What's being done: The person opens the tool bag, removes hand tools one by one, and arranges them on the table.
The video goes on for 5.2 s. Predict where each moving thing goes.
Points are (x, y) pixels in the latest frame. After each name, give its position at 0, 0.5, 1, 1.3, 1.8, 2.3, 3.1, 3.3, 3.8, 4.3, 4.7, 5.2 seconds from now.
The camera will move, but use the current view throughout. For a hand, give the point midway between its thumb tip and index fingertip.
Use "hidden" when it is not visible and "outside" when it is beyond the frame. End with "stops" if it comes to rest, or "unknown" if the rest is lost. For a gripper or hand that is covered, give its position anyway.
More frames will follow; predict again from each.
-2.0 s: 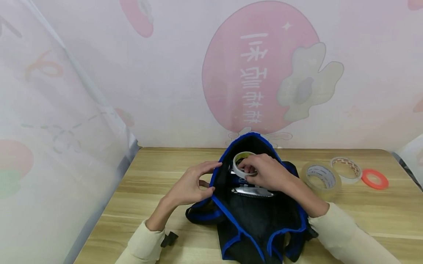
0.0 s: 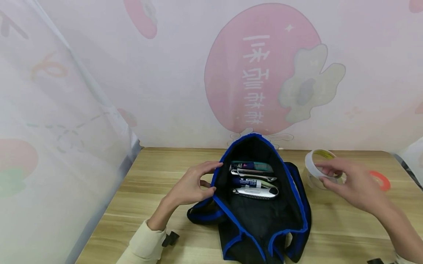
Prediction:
white tape roll with yellow core: (324, 166) (351, 174) (364, 184) (364, 189) (357, 193) (353, 195) stops
right hand: (308, 173) (336, 180) (349, 189) (348, 194) (339, 199) (336, 199) (333, 183) (326, 176) (299, 168) (279, 166) (264, 166) (245, 169)

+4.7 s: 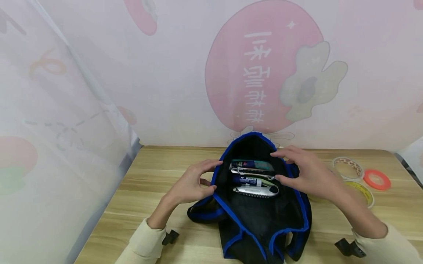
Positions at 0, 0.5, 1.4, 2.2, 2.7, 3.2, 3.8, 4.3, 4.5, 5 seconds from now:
blue and white glue stick: (247, 180) (247, 180) (246, 180) (247, 181) (248, 178) (255, 170) (280, 165) (305, 168) (315, 174) (328, 192)
right hand: (265, 165) (246, 168) (237, 176) (236, 179) (237, 176) (244, 169) (267, 163) (292, 169) (301, 174) (315, 192)

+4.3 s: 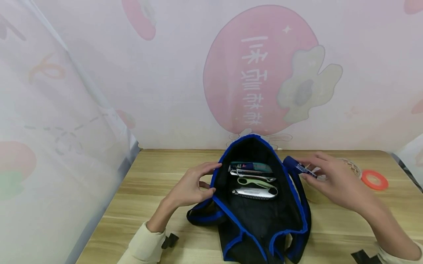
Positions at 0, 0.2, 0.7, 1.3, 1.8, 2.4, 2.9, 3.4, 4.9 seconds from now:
blue and white glue stick: (302, 169) (312, 175) (326, 192) (328, 208) (326, 220) stops
right hand: (290, 169) (299, 174) (313, 193) (316, 208) (314, 215) (313, 213) (310, 201) (288, 180) (238, 181)

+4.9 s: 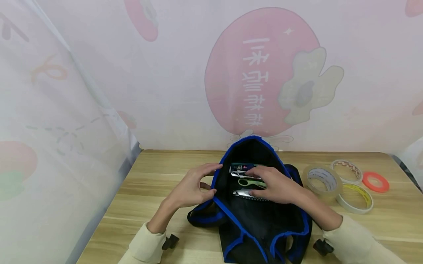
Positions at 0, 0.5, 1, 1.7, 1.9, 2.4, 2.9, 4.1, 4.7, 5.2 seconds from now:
silver utility knife: (254, 194) (254, 194) (254, 194) (253, 186) (257, 182) (284, 176) (308, 186) (352, 212) (365, 225) (366, 232)
right hand: (239, 182) (238, 191) (239, 192) (241, 184) (245, 181) (271, 177) (295, 185) (335, 204) (346, 216) (347, 222)

